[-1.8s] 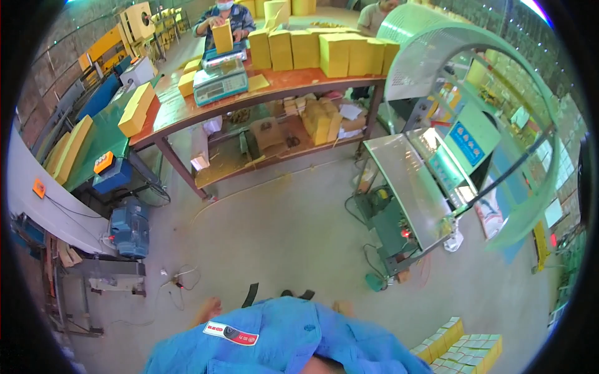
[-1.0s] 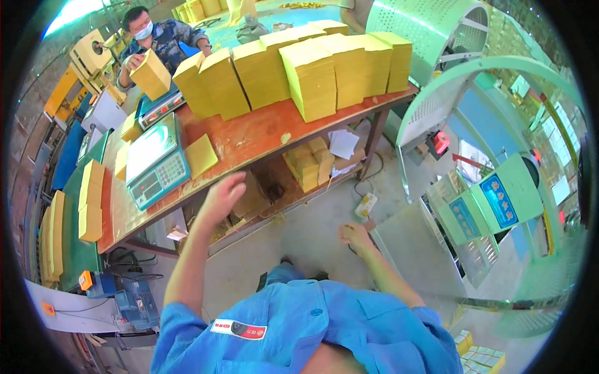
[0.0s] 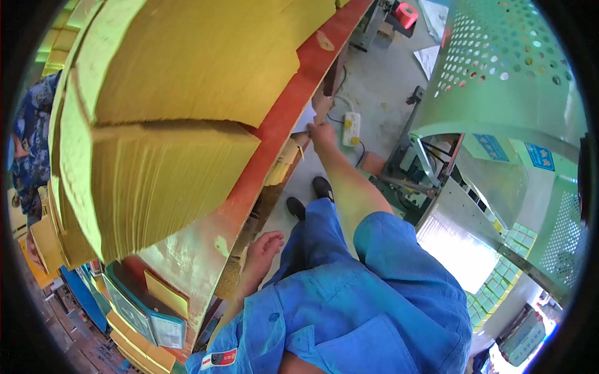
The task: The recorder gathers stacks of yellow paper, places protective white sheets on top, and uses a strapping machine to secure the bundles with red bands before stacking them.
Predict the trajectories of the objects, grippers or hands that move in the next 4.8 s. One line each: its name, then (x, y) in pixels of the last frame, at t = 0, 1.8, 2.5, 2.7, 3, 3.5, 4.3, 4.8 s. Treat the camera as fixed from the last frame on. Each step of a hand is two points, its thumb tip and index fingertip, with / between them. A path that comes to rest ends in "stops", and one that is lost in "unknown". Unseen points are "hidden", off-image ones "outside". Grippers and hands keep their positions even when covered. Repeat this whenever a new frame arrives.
stack of yellow paper: (154, 182) (154, 182) (154, 182) (154, 182) (154, 182) (154, 182) (154, 182) (117, 176)
white paper sheet: hidden (313, 240) (78, 147) (74, 142) (79, 139) (77, 131) (72, 141) (92, 133)
white paper sheet: hidden (320, 159) (301, 174) (299, 182) (291, 190) (293, 185) (299, 174) (201, 193)
left hand: (277, 241)/(281, 235) (284, 248)/(287, 232) (67, 172)/(64, 152) (61, 170)/(63, 156) (63, 167)/(63, 156) (67, 167)/(67, 154) (31, 157)/(35, 147) (74, 128)/(76, 113)
right hand: (309, 124)/(316, 129) (344, 171)/(345, 168) (328, 181)/(329, 181) (327, 186)/(328, 185) (318, 193)/(318, 192) (320, 188)/(320, 188) (313, 175)/(307, 171) (242, 173)/(241, 165)

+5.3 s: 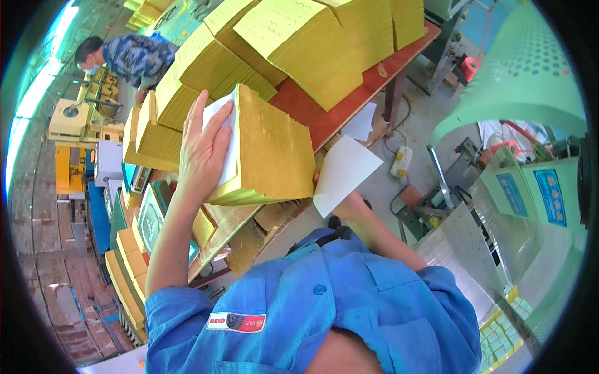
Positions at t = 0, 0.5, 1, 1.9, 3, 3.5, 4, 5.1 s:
stack of yellow paper: (262, 150) (340, 209) (458, 263) (464, 272) (468, 277) stops
white paper sheet: (343, 173) (386, 246) (481, 303) hidden hidden hidden hidden (503, 291)
left hand: (224, 129)/(227, 108) (302, 188)/(315, 162) (452, 249)/(458, 240) (445, 248)/(446, 241) (446, 254)/(450, 246) (453, 261)/(455, 252) (454, 261)/(458, 252) (455, 247)/(453, 245)
right hand: (328, 177)/(321, 175) (405, 273)/(403, 264) (481, 322)/(482, 315) (474, 304)/(477, 298) (492, 308)/(483, 300) (492, 308)/(492, 297) (492, 310)/(494, 297) (492, 306)/(491, 302)

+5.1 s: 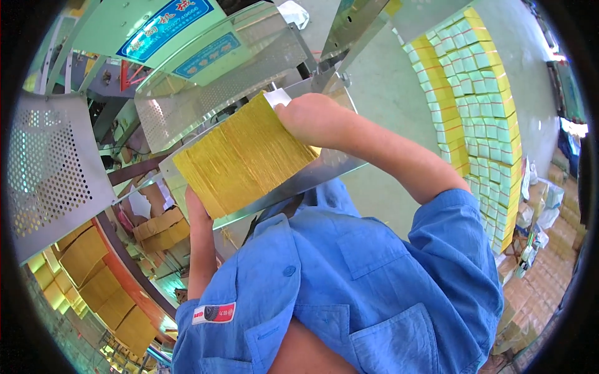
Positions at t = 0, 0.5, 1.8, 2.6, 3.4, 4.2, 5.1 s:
stack of yellow paper: (245, 154) (245, 155) (245, 158) (250, 159) (263, 132) (295, 100) (258, 124)
left hand: (197, 177)/(207, 171) (199, 176)/(208, 173) (198, 180)/(209, 176) (207, 177)/(217, 173) (242, 176)/(238, 168) (236, 152)/(229, 135) (209, 163)/(220, 154)
right hand: (295, 122)/(295, 119) (297, 115)/(294, 113) (302, 123)/(286, 111) (301, 118)/(293, 111) (318, 110)/(313, 97) (218, 183)/(182, 144) (313, 109)/(319, 97)

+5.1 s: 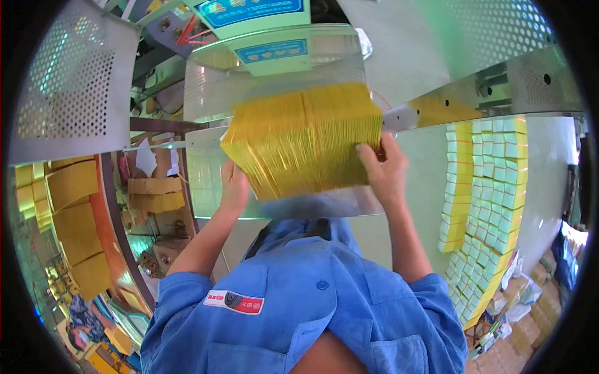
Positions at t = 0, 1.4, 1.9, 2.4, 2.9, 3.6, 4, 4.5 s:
stack of yellow paper: (304, 140) (296, 131) (300, 110) (301, 110) (304, 107) (263, 173) (278, 166) (286, 177)
white paper sheet: hidden hidden hidden hidden hidden (324, 147) (338, 166) (367, 212)
left hand: (241, 156)/(254, 151) (242, 137)/(255, 123) (251, 115)/(256, 99) (252, 115)/(263, 106) (256, 111)/(267, 104) (221, 171)/(234, 170) (219, 169)/(219, 160) (251, 156)/(241, 125)
right hand: (360, 149)/(368, 140) (363, 126)/(357, 110) (358, 102)/(352, 89) (355, 102)/(344, 93) (347, 100)/(351, 98) (316, 159)/(322, 145) (348, 159)/(339, 155) (341, 153)/(335, 137)

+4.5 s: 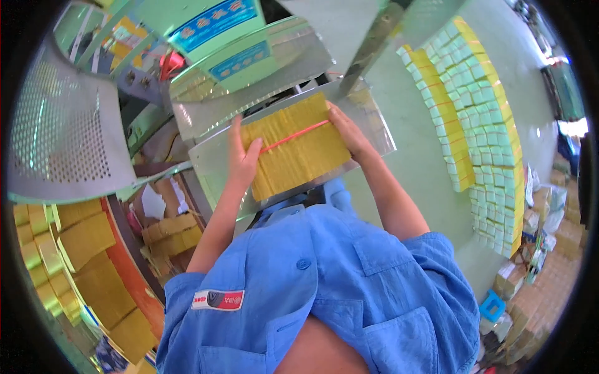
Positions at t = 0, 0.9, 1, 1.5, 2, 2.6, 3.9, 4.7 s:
stack of yellow paper: (294, 145) (429, 205) (452, 215) (499, 212) (502, 210) (473, 209) (475, 194) hidden
white paper sheet: (375, 159) (428, 205) (448, 218) (492, 226) (494, 222) (472, 210) hidden hidden
left hand: (256, 143)/(238, 120) (372, 170)/(376, 173) (411, 177)/(411, 181) (485, 180)/(483, 186) (486, 191)/(485, 197) (456, 204)/(457, 206) (417, 213)/(406, 210) (418, 302)/(413, 301)
right hand: (331, 110)/(321, 103) (447, 207)/(448, 197) (463, 219)/(465, 210) (496, 224)/(495, 218) (495, 218)/(493, 214) (470, 206)/(467, 204) (469, 226)/(466, 222) (443, 211)/(440, 208)

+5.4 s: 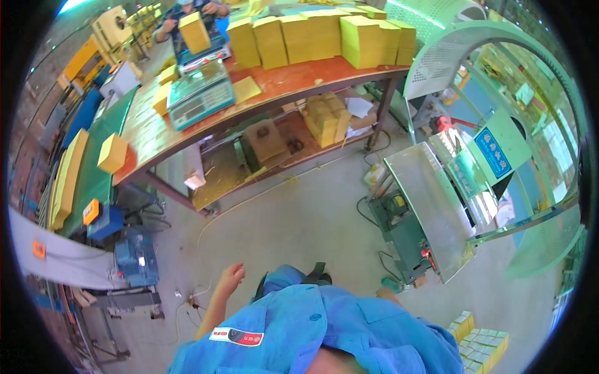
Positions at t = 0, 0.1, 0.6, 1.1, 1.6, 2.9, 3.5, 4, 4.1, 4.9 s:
white paper sheet: hidden hidden hidden hidden hidden (346, 126) (242, 45) (264, 12) (266, 10) (259, 28)
white paper sheet: hidden hidden hidden hidden hidden (383, 131) (328, 112) (311, 78) (320, 80) (325, 89)
left hand: (244, 270)/(243, 264) (243, 257)/(243, 253) (280, 134)/(282, 131) (316, 133)/(318, 132) (343, 120)/(341, 121) (335, 124)/(335, 125) (230, 46)/(230, 46) (254, 10)/(256, 6) (256, 7)/(259, 5) (252, 22)/(251, 22)
right hand: (375, 295)/(375, 298) (376, 279)/(376, 282) (336, 194)/(335, 198) (357, 128)/(357, 133) (357, 125)/(359, 125) (375, 131)/(375, 135) (342, 113)/(343, 114) (324, 80)/(325, 81) (331, 83)/(332, 84) (337, 89)/(339, 90)

